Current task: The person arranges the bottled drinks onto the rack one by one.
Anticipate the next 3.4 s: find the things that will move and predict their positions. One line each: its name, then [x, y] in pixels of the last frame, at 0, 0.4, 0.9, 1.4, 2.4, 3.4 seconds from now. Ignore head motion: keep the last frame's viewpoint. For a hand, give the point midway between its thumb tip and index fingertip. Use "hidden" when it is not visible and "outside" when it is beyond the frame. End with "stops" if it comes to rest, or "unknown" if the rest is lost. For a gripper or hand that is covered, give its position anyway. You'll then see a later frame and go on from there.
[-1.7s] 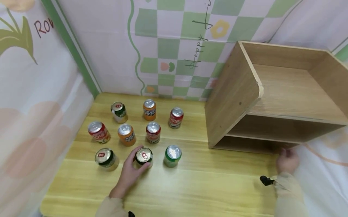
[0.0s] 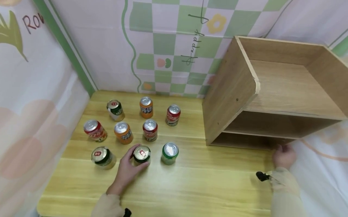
green and white can with gold top: [142, 155] [142, 151] [143, 134] [153, 113] [242, 92] [321, 68]
left hand: [151, 153] [151, 148] [151, 129] [164, 109] [258, 88] [346, 61]

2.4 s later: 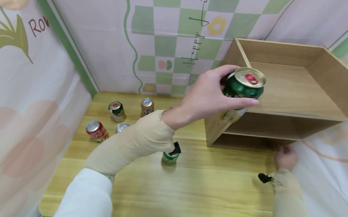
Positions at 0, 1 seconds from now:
green and white can with gold top: [241, 92] [320, 68]
left hand: [257, 88] [345, 62]

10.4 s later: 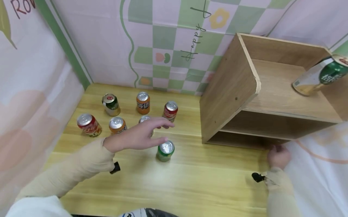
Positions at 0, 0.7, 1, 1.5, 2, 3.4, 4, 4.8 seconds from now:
green Sprite can: [165, 151] [165, 151] [165, 151] [165, 151] [166, 151] [166, 150] [162, 139] [171, 111]

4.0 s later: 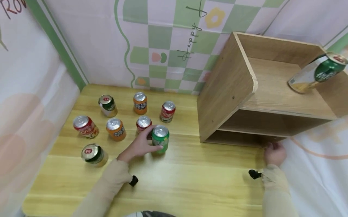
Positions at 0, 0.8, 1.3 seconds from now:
green Sprite can: [160, 139] [169, 112] [184, 95]
left hand: [169, 137] [178, 110] [193, 93]

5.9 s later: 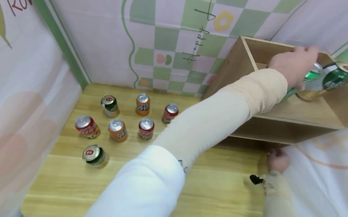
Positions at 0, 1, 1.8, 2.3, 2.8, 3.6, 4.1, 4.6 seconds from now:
green Sprite can: hidden [302, 82] hidden hidden [306, 77] [307, 74] [303, 75] [300, 76]

